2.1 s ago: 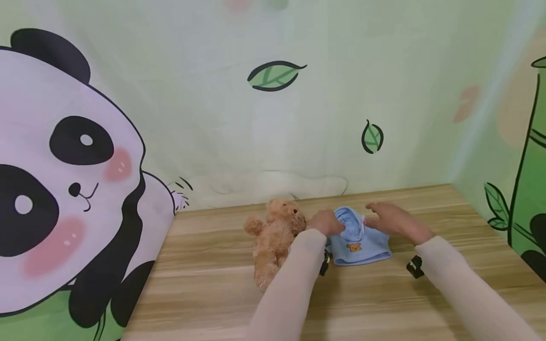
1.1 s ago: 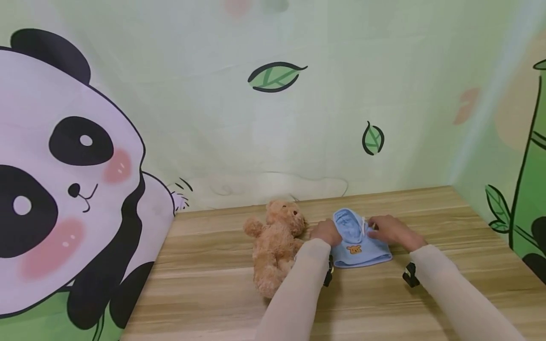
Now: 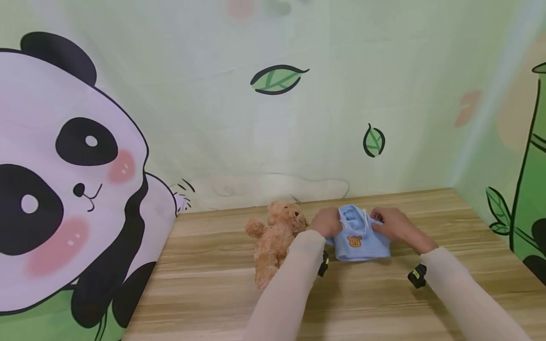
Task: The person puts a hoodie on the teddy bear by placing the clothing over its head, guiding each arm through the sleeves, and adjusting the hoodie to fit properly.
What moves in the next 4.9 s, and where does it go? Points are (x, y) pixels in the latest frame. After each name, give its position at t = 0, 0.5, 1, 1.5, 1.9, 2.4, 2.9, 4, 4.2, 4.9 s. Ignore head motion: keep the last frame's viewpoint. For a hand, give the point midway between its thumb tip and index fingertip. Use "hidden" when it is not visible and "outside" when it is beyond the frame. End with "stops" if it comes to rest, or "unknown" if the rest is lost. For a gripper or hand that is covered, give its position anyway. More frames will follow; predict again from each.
light blue toy hoodie: (358, 236) (352, 224) (339, 213) (320, 212) (302, 218) (291, 229) (289, 232) (279, 229) (283, 228) (315, 231)
brown teddy bear: (275, 243) (275, 243) (275, 243) (275, 243) (275, 243) (275, 243) (275, 243) (274, 254) (281, 254) (321, 261)
left hand: (328, 219) (323, 208) (311, 198) (294, 195) (279, 200) (269, 207) (267, 216) (255, 221) (259, 222) (287, 227)
right hand: (362, 218) (357, 210) (347, 201) (330, 200) (315, 206) (305, 217) (303, 224) (293, 226) (299, 223) (328, 220)

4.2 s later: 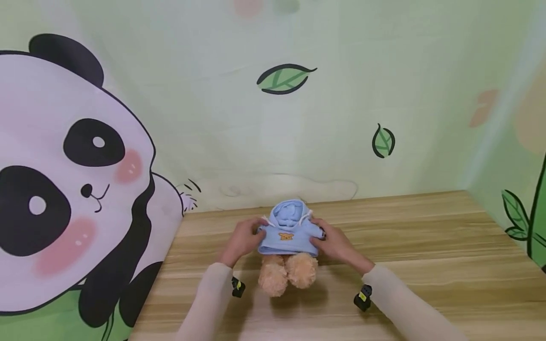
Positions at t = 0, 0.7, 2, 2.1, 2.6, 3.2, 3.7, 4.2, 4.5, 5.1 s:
light blue toy hoodie: (289, 230) (322, 233) (324, 234) (325, 234) (322, 232) (322, 231) (325, 228) (327, 223) (326, 210) (325, 188)
brown teddy bear: (288, 260) (330, 267) (332, 268) (333, 268) (337, 264) stops
left hand: (265, 223) (294, 229) (305, 242) (306, 240) (302, 229) (304, 240) (304, 230) (306, 219) (311, 209) (309, 191)
right hand: (305, 224) (335, 222) (336, 223) (336, 221) (324, 236) (330, 234) (329, 224) (331, 217) (332, 204) (332, 187)

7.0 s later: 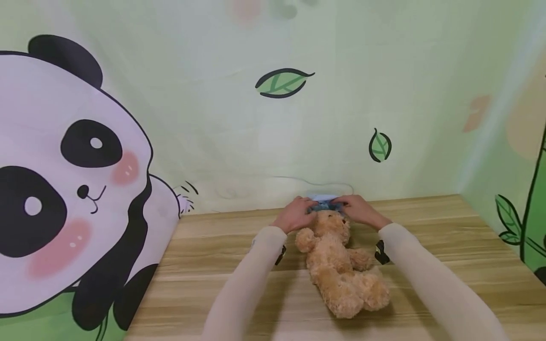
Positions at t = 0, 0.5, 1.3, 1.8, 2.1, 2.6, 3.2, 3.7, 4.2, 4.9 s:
light blue toy hoodie: (323, 203) (325, 203) (319, 206) (320, 206) (319, 207) (318, 207) (318, 210) stops
brown teddy bear: (334, 261) (333, 261) (325, 257) (325, 258) (322, 257) (322, 256) (322, 256) (321, 254) (319, 251) (316, 250)
left hand: (312, 205) (316, 216) (305, 220) (309, 216) (307, 218) (307, 221) (299, 223) (297, 226) (296, 225) (298, 220)
right hand: (328, 202) (331, 214) (322, 215) (322, 215) (321, 218) (323, 223) (328, 222) (327, 224) (327, 223) (325, 220)

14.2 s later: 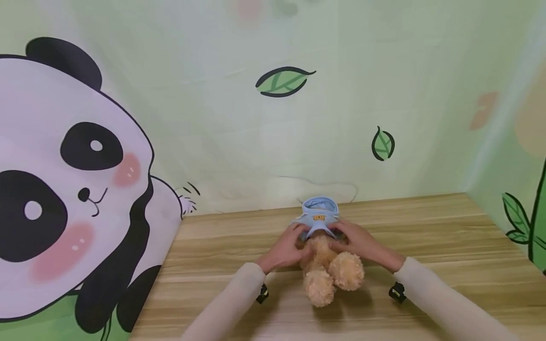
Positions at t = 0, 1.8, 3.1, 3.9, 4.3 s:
light blue toy hoodie: (319, 216) (320, 222) (318, 226) stops
left hand: (307, 234) (305, 242) (306, 246) (303, 247) (303, 238)

